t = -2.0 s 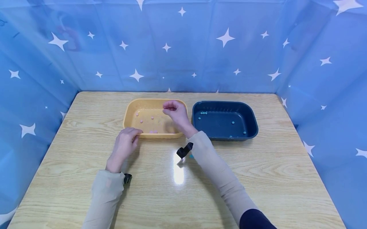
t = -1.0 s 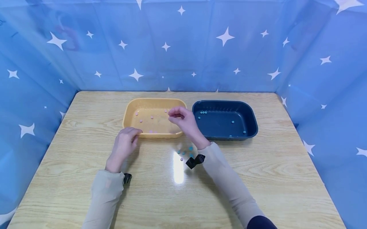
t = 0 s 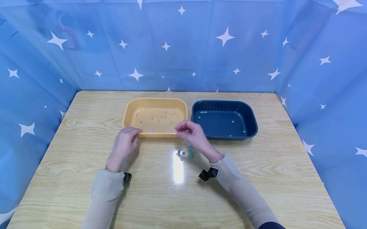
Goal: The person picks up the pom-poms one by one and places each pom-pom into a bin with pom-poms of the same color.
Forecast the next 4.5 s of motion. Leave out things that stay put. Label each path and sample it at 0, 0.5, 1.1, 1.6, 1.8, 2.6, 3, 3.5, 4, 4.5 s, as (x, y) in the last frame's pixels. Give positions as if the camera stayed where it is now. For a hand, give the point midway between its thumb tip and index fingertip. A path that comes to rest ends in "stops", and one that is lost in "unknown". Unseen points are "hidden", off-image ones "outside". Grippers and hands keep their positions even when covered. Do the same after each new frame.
small pink pom-pom: (182, 159) (182, 159) (182, 159) hidden hidden hidden hidden hidden (178, 154) (176, 140)
right hand: (181, 131) (183, 143) (182, 154) (182, 159) (182, 160) (183, 162) (181, 162) (182, 161) (181, 152) (179, 140)

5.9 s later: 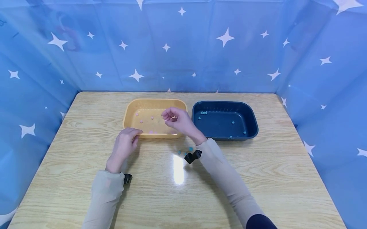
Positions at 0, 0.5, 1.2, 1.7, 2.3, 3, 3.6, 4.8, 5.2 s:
left hand: (144, 135) (144, 135) (144, 135) (144, 135) (144, 135) (146, 135) (152, 134) (178, 148) (185, 152)
right hand: (168, 119) (165, 114) (166, 109) (166, 109) (170, 109) (177, 114) (186, 117) (209, 127) (217, 130)

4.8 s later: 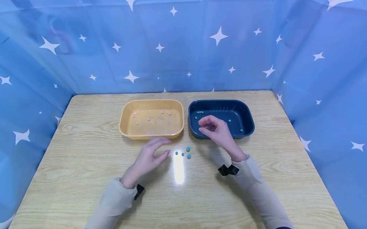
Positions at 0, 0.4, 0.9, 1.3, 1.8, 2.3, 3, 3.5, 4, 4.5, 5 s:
small teal pom-pom: (177, 153) (177, 153) (177, 153) hidden hidden hidden (177, 152) (177, 153) (177, 152) (181, 149) (187, 141)
left hand: (174, 148) (181, 153) (186, 154) (187, 154) (187, 154) (185, 152) (185, 152) (184, 153) (184, 152) (188, 148) (195, 140)
right hand: (204, 126) (212, 129) (227, 131) (234, 134) (238, 135) stops

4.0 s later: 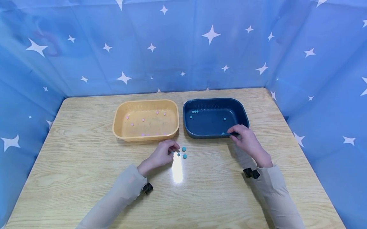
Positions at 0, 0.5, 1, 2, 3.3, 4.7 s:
small teal pom-pom: (173, 153) (176, 149) (182, 141) (198, 123) hidden (205, 132)
left hand: (179, 152) (183, 149) (189, 140) (204, 121) (219, 106) (220, 97)

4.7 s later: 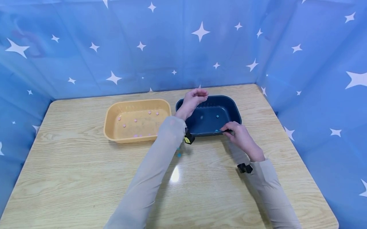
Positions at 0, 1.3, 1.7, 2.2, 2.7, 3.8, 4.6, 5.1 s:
left hand: (212, 94) (202, 108) (198, 115) (192, 128) (191, 143) (188, 155) (186, 158) (189, 156)

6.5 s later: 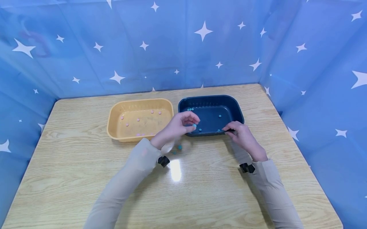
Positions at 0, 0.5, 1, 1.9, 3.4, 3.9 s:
large teal pom-pom: (194, 126) (198, 118) (201, 110) (206, 97) (192, 109) hidden
left hand: (202, 124) (205, 116) (208, 107) (212, 94) (209, 97) (204, 104)

